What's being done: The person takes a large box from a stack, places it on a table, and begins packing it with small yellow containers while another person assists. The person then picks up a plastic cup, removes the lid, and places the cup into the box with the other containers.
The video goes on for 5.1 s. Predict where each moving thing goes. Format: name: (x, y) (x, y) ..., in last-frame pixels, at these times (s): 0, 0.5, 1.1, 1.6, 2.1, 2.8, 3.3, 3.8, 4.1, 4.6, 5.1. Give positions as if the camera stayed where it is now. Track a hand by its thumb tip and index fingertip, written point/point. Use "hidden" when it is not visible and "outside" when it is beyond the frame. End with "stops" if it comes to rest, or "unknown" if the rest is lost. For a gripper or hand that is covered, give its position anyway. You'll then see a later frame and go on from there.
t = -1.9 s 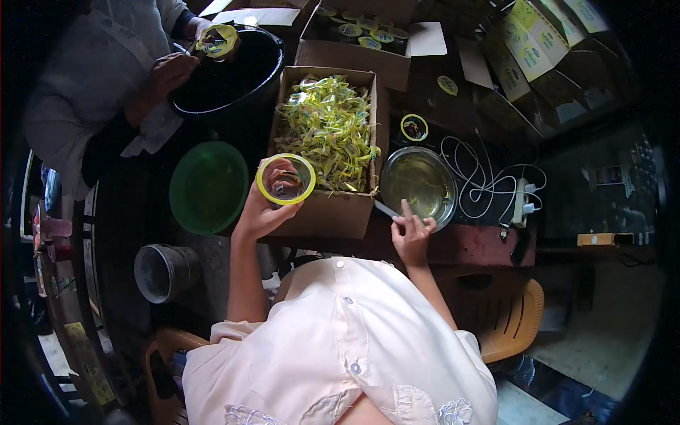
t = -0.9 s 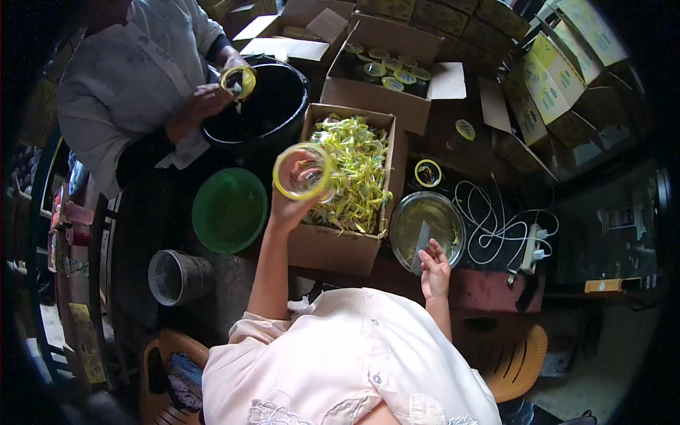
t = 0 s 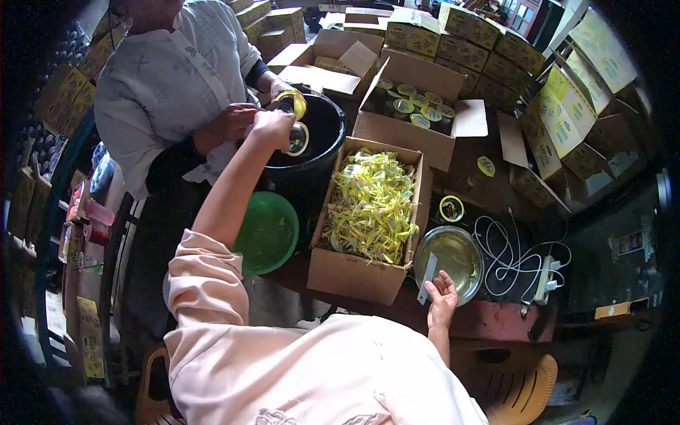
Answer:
clear printed plastic cup with yellow rim: (293, 136) (295, 146) (446, 185) (443, 203) (441, 183) (476, 167) (510, 180) (517, 167) (497, 165) (466, 181) (460, 215)
clear printed plastic cup with yellow rim: (449, 209) (449, 209) (449, 209) (449, 209) (459, 204) (493, 202) (510, 216) (500, 184) (472, 185) (325, 144) (304, 128)
flat metal blade: (427, 278) (444, 282) (498, 286) (477, 291) (475, 287) (475, 292) stops
left hand: (280, 149)/(286, 126) (290, 157)/(283, 137) (453, 205)/(444, 167) (449, 218)/(442, 188) (450, 198)/(437, 171) (485, 179)/(473, 152) (519, 197)/(506, 157) (481, 216)/(469, 177) (453, 216)/(444, 190) (316, 177)/(295, 162) (301, 132)/(302, 106)
right hand: (427, 284)/(440, 272) (436, 290)/(449, 278) (479, 296)/(489, 286) (462, 297)/(468, 292) (460, 294)/(468, 288) (461, 298)/(471, 289) (503, 210)/(539, 166) (511, 171)/(541, 151) (511, 165)/(522, 163) (493, 178)/(500, 173) (486, 210)/(490, 204)

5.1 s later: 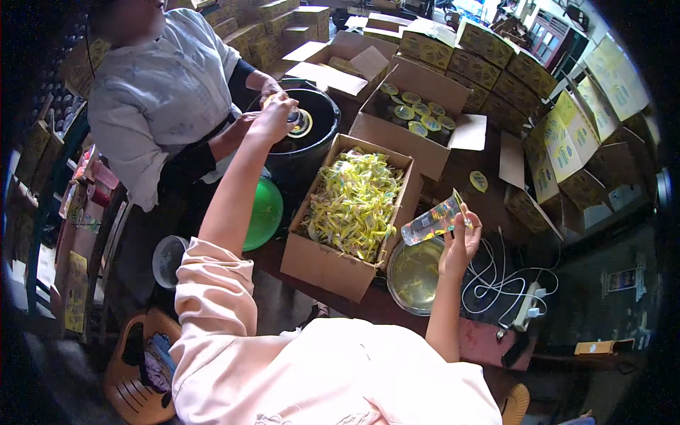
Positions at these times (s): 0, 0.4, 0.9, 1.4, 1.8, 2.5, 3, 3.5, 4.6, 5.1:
clear printed plastic cup with yellow rim: (433, 220) (439, 227) (459, 177) (443, 167) (436, 180) (417, 215) (444, 208) (468, 203) (447, 215) (440, 214)
clear printed plastic cup with yellow rim: (294, 120) (297, 131) (363, 136) (420, 190) (420, 207) (413, 232) (437, 217) (461, 205) (448, 213) (442, 212)
left hand: (293, 124)/(297, 99) (290, 134)/(285, 117) (341, 164)/(332, 146) (405, 221)/(407, 183) (434, 209)/(427, 181) (424, 209)/(421, 198) (443, 209)/(442, 189) (438, 213)/(436, 204) (401, 282)/(411, 293) (425, 344)/(385, 338)
right hand: (460, 217)/(467, 213) (460, 225)/(470, 221) (481, 185)/(489, 187) (438, 168)/(458, 142) (429, 180)/(419, 156) (409, 208)/(402, 188) (451, 188)/(449, 165) (492, 197)/(483, 186) (437, 221)/(461, 204) (464, 196)/(480, 187)

